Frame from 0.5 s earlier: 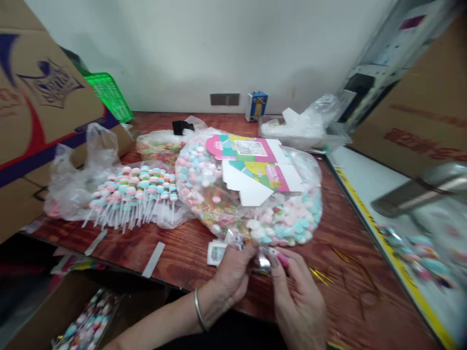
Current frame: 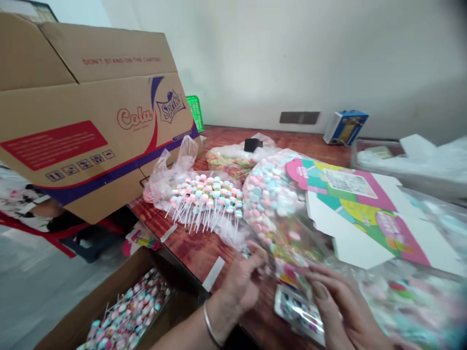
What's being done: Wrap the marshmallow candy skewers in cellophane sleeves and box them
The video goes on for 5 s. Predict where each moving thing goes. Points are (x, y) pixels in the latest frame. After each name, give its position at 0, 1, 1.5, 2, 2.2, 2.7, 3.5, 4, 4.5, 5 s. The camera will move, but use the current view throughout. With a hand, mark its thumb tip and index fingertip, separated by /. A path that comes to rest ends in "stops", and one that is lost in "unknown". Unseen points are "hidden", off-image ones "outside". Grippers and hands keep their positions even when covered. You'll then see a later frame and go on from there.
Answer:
printed cellophane sleeve: (274, 264) (269, 226) (379, 337) (392, 336) (405, 335) (405, 341) outside outside (358, 348) (360, 349)
left hand: (268, 254)/(258, 254) (270, 219)/(262, 221) (397, 327)/(363, 307) (416, 323)/(403, 325) (424, 319)/(412, 323) (417, 325)/(425, 338) outside (379, 338)/(374, 346) outside (385, 341)/(387, 349)

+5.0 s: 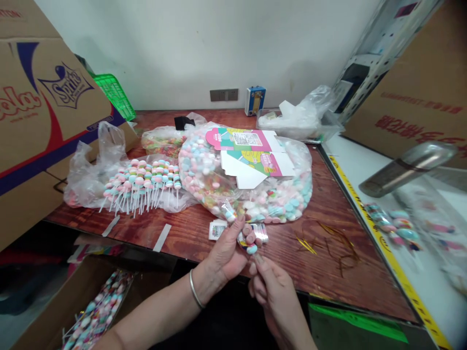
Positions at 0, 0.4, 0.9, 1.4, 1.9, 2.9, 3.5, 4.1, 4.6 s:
printed cellophane sleeve: (236, 226) (234, 226) (240, 226) (236, 224) (254, 223) (266, 221) (295, 229) (289, 213) (289, 215)
marshmallow candy skewer: (242, 233) (237, 230) (240, 226) (236, 224) (254, 223) (266, 221) (295, 229) (289, 213) (289, 215)
left hand: (244, 215)/(248, 219) (238, 208)/(242, 214) (253, 218)/(254, 226) (254, 226)/(265, 225) (267, 242)/(275, 242) (266, 234)/(266, 237) (272, 235)/(282, 232) (283, 224)/(279, 226) (275, 226)/(282, 231)
right hand: (256, 255)/(249, 272) (254, 257)/(245, 269) (252, 257)/(248, 261) (255, 250)/(257, 238) (265, 253)/(257, 256) (304, 229)/(303, 234) (294, 241)/(293, 235) (284, 232)/(285, 230) (281, 234)/(276, 238)

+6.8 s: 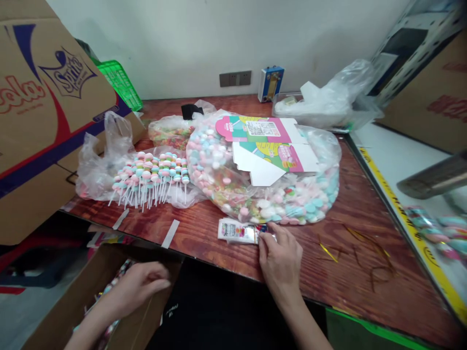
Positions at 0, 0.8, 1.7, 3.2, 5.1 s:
printed cellophane sleeve: (242, 232) (301, 237) (280, 241) (215, 216) (226, 216)
left hand: (166, 285)/(164, 290) (263, 248)/(267, 230) (278, 229)/(268, 233) (208, 206)/(207, 214) (227, 205)/(221, 206)
right hand: (263, 237)/(261, 236) (327, 253)/(321, 244) (293, 255)/(292, 265) unknown

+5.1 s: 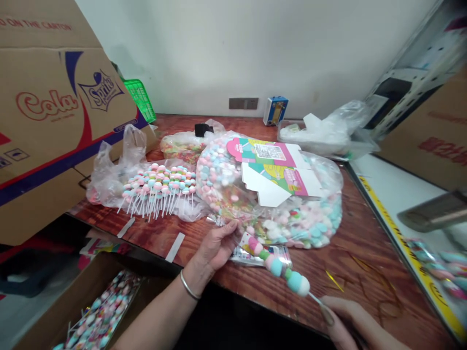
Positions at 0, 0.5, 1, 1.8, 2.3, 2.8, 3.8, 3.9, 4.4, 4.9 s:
printed cellophane sleeve: (235, 233) (247, 238) (255, 246) (266, 252) (274, 256) (274, 261) (292, 269) (291, 275) (295, 254) (316, 279)
marshmallow candy skewer: hidden (270, 274) (274, 276) (271, 265) (274, 259) (274, 261) (292, 269) (291, 275) (295, 254) (316, 279)
gold twist tie: (334, 281) (334, 281) (334, 281) (334, 281) (334, 281) (334, 281) (334, 281) (334, 281) (329, 268) (333, 280)
left hand: (238, 223)/(231, 223) (255, 224)/(252, 229) (263, 228)/(263, 237) (279, 239)/(274, 247) (290, 250)/(289, 260) (288, 247)/(285, 250) (321, 325)/(325, 325) (320, 320)/(321, 326) (286, 265)/(291, 269) (285, 271)/(300, 275)

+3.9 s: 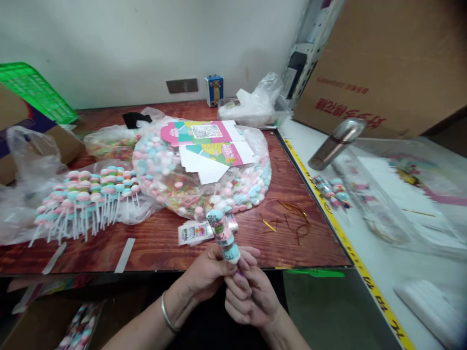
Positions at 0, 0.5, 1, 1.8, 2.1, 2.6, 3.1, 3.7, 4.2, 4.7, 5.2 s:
printed cellophane sleeve: (223, 236) (229, 217) (247, 231) (246, 203) (256, 214) (238, 235) (233, 306) hidden hidden hidden hidden
marshmallow candy skewer: (223, 236) (229, 217) (247, 231) (246, 203) (256, 214) (238, 235) (233, 306) hidden hidden hidden hidden
gold twist tie: (269, 226) (264, 218) (258, 226) (235, 225) (239, 230) (248, 233) hidden hidden hidden hidden hidden
printed cellophane sleeve: hidden hidden hidden hidden hidden hidden (193, 224) (193, 224) (193, 224) (203, 222) (219, 214)
left hand: (240, 261)/(246, 265) (223, 229)/(228, 231) (225, 234)/(238, 232) (235, 219)/(237, 222) (236, 230)/(244, 224) (233, 245)/(245, 253) (223, 285)/(238, 290) (136, 292)/(138, 295) (221, 237)/(220, 216) (221, 238)/(223, 219) (223, 241)/(221, 221)
right hand: (239, 259)/(237, 279) (264, 219)/(264, 220) (263, 225)/(264, 225) (238, 225)/(242, 221) (239, 229)/(238, 227) (248, 240)/(246, 243) (219, 263)/(215, 266) (221, 227)/(219, 228) (230, 232)/(225, 230) (228, 226)/(231, 226) (261, 225)/(260, 221)

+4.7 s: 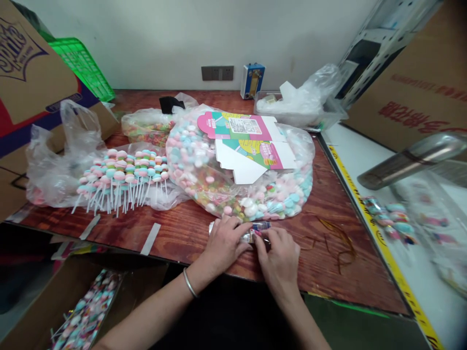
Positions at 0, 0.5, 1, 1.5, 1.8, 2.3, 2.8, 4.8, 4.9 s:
printed cellophane sleeve: (248, 231) (282, 233) (281, 247) (257, 243) (229, 237) (182, 227) (95, 209) (204, 232) (205, 234)
left hand: (248, 244)/(253, 225) (250, 248)/(250, 226) (270, 243)/(272, 232) (257, 233)/(252, 228) (229, 217)/(226, 226) (214, 216)/(212, 218) (111, 209)/(113, 216) (223, 203)/(221, 207) (223, 203)/(223, 204)
right hand: (259, 234)/(262, 235) (306, 245)/(304, 239) (309, 255)/(314, 245) (264, 243)/(261, 238) (265, 241)/(257, 241) (232, 235)/(228, 227) (144, 187)/(148, 191) unknown

